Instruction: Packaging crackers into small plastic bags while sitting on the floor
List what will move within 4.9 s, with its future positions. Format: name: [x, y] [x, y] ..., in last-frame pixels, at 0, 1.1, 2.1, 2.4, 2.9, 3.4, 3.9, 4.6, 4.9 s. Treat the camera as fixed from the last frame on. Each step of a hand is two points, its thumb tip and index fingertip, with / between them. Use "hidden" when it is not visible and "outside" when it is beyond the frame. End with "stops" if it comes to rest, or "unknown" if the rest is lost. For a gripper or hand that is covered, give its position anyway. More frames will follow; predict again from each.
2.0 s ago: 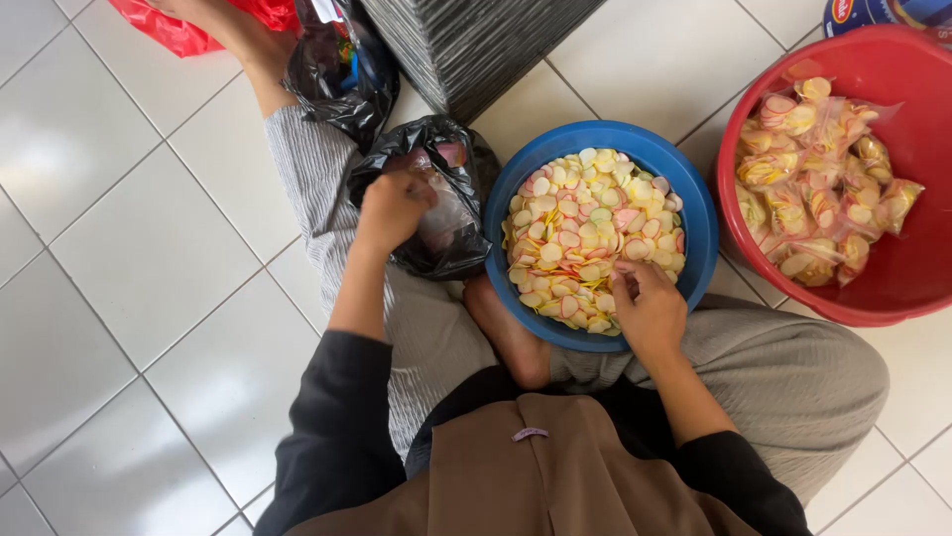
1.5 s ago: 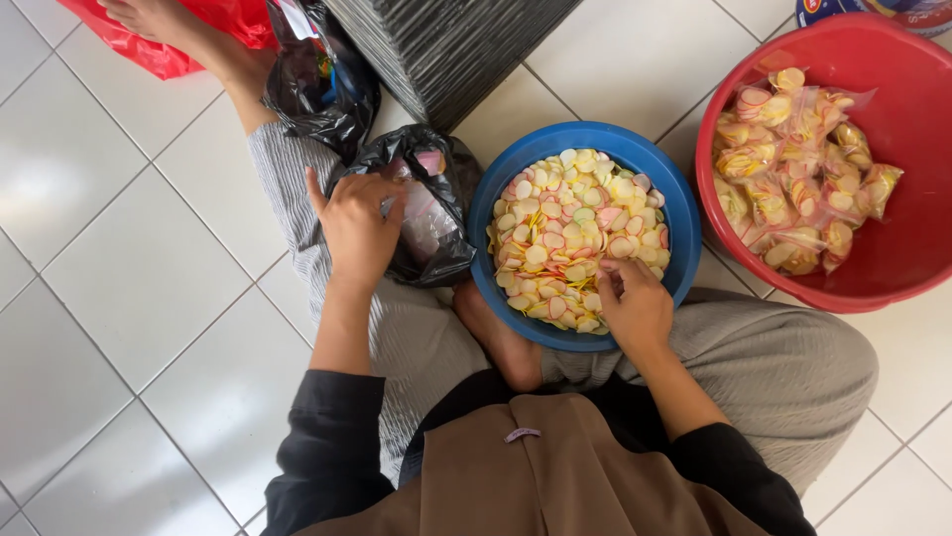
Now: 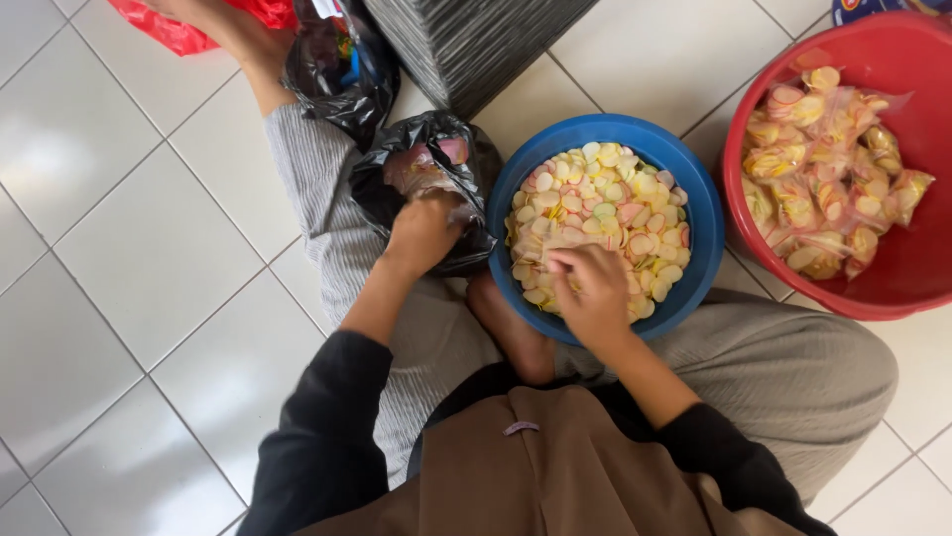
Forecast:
small clear zip bag: [573, 243] [594, 253] [609, 255] [627, 244] [609, 283] [599, 284] [572, 260] [577, 270] [579, 273]
stack of empty clear zip bags: [431, 194] [395, 221] [552, 197] stops
left hand: [454, 222]/[454, 211] [382, 194]/[375, 201] [586, 289]/[591, 256] [569, 265]/[571, 238] [637, 306]/[631, 254] [610, 291]/[619, 254] [594, 269]/[573, 242] [593, 284]/[577, 251] [595, 286]/[583, 251]
right hand: [549, 263]/[546, 254] [656, 254]/[656, 242] [629, 265]/[628, 255] [658, 259]/[657, 254] [619, 285]/[622, 283] [595, 287]/[604, 279] [629, 262]/[626, 249] [631, 261]/[631, 254] [636, 264]/[641, 244]

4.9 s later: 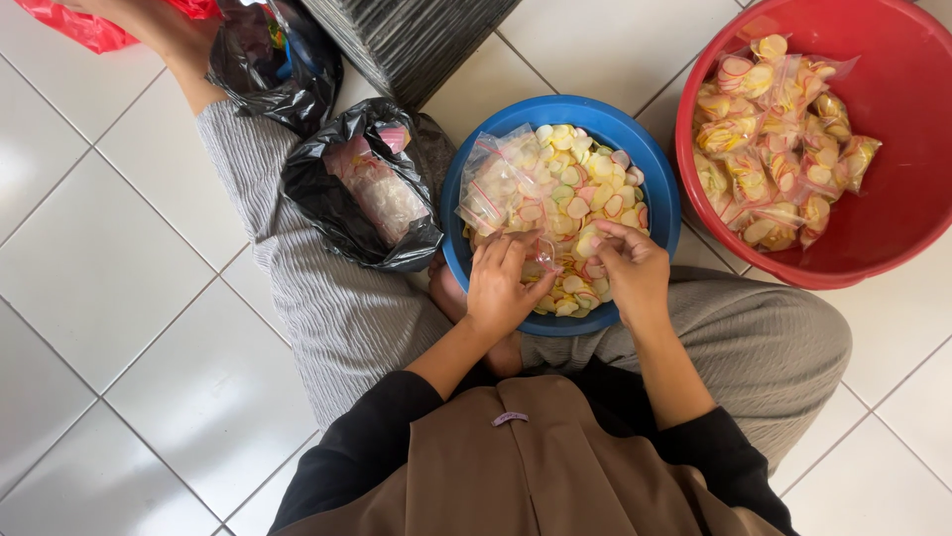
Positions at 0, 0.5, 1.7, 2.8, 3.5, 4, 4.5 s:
right hand: [595, 244]/[599, 223] [563, 255]/[570, 247] [583, 250]/[586, 235] [577, 241]/[576, 229] [581, 247]/[584, 237] [569, 255]/[566, 244] [573, 317]/[581, 286]

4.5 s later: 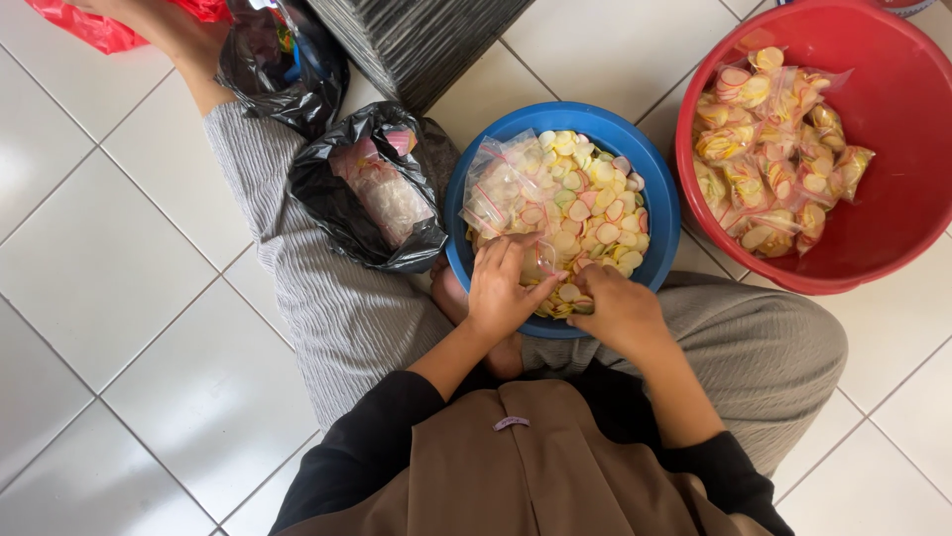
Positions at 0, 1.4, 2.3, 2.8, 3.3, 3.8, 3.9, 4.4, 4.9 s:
small clear zip bag: [537, 261] [542, 265] [542, 264] [515, 254] [526, 255] [538, 264] [538, 265] [517, 259] [538, 263]
left hand: [562, 274]/[540, 238] [560, 279]/[545, 241] [562, 277]/[541, 242] [540, 259]/[508, 232] [556, 263]/[523, 234] [565, 277]/[538, 245] [562, 276]/[539, 244] [543, 266]/[508, 238] [565, 274]/[542, 240]
right hand: [573, 319]/[581, 289] [570, 257]/[574, 247] [574, 258]/[569, 239] [561, 276]/[560, 260] [562, 282]/[562, 262] [574, 256]/[577, 243] [560, 265]/[557, 248] [556, 297]/[562, 269] [587, 258]/[591, 254]

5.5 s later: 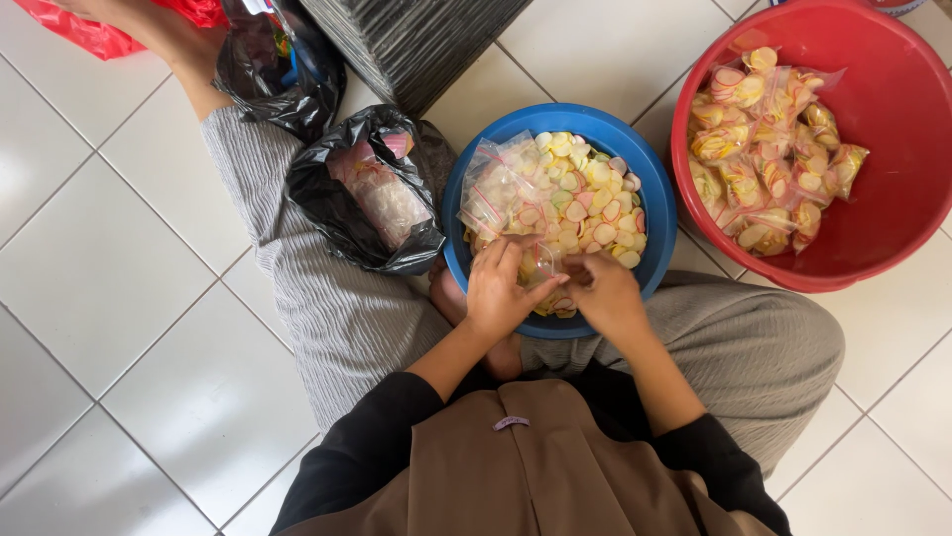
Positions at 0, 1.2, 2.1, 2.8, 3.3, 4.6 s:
small clear zip bag: [537, 262] [538, 263] [542, 269] [541, 265] [537, 239] [542, 266]
left hand: [564, 275]/[540, 240] [564, 275]/[540, 236] [562, 282]/[547, 242] [557, 278]/[539, 241] [564, 278]/[509, 221] [557, 279]/[537, 239]
right hand: [565, 285]/[562, 266] [598, 245]/[605, 231] [568, 263]/[573, 259] [569, 256]/[560, 245] [583, 240]/[585, 242] [587, 250]/[589, 243]

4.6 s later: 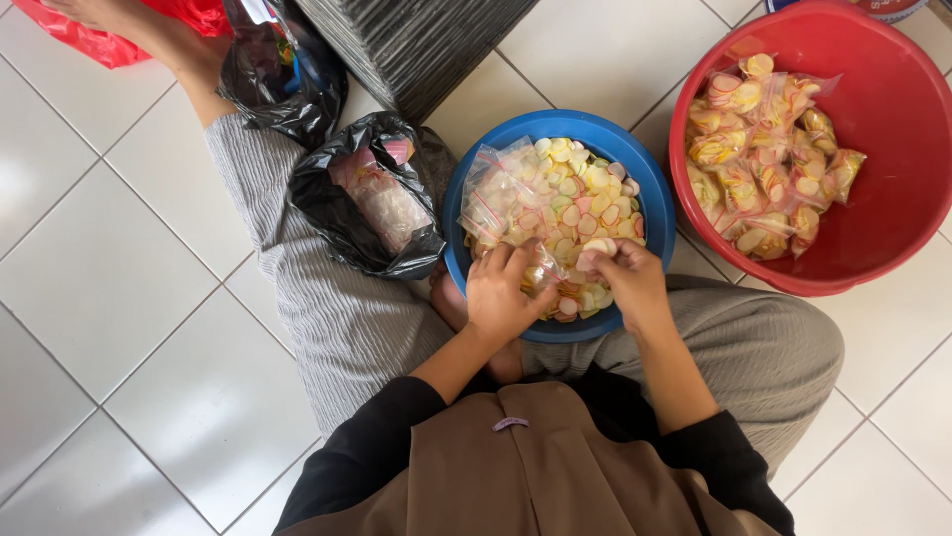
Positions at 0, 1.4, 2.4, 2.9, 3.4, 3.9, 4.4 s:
small clear zip bag: [541, 270] [547, 273] [545, 273] [538, 274] [541, 258] [552, 268] [564, 274]
left hand: [556, 282]/[537, 243] [559, 290]/[544, 250] [561, 287]/[543, 247] [555, 280]/[535, 249] [568, 287]/[509, 229] [554, 263]/[550, 248] [556, 257]/[554, 258]
right hand: [586, 254]/[588, 246] [573, 246]/[590, 242] [565, 274]/[555, 249] [548, 279]/[557, 265] [580, 254]/[581, 258] [579, 265]/[579, 260] [574, 264]/[575, 257]

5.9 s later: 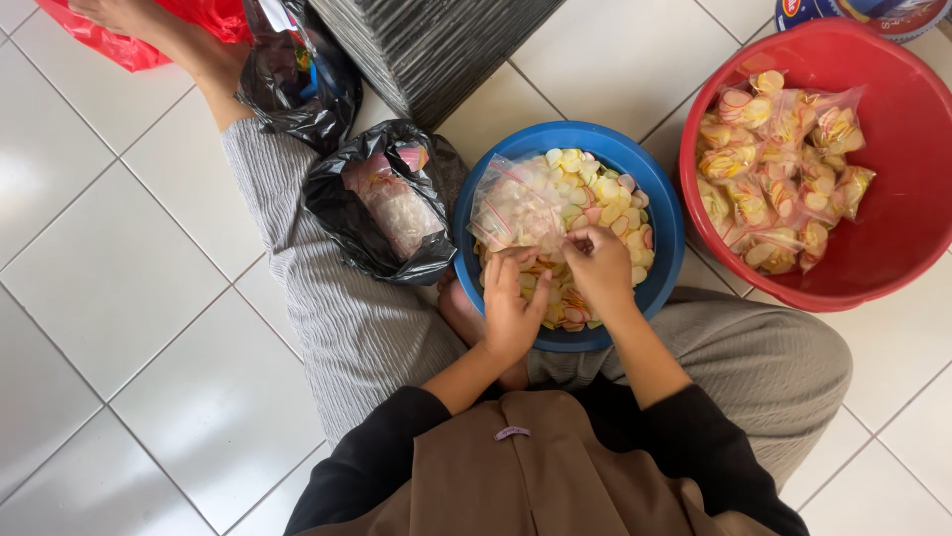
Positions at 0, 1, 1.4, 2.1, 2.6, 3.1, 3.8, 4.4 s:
small clear zip bag: [541, 235] [542, 260] [542, 259] [549, 267] [553, 269] [536, 268] [549, 266] [554, 270]
left hand: [544, 270]/[537, 250] [566, 275]/[545, 242] [564, 270]/[537, 242] [559, 282]/[552, 253] [565, 286]/[553, 256] [559, 276]/[536, 252] [574, 286]/[543, 239] [579, 290]/[556, 253]
right hand: [556, 245]/[563, 242] [566, 243]/[588, 207] [575, 281]/[577, 255] [598, 251]/[603, 241] [576, 263]/[582, 253] [590, 260]/[591, 245] [592, 261]/[600, 253] [582, 269]/[592, 259]

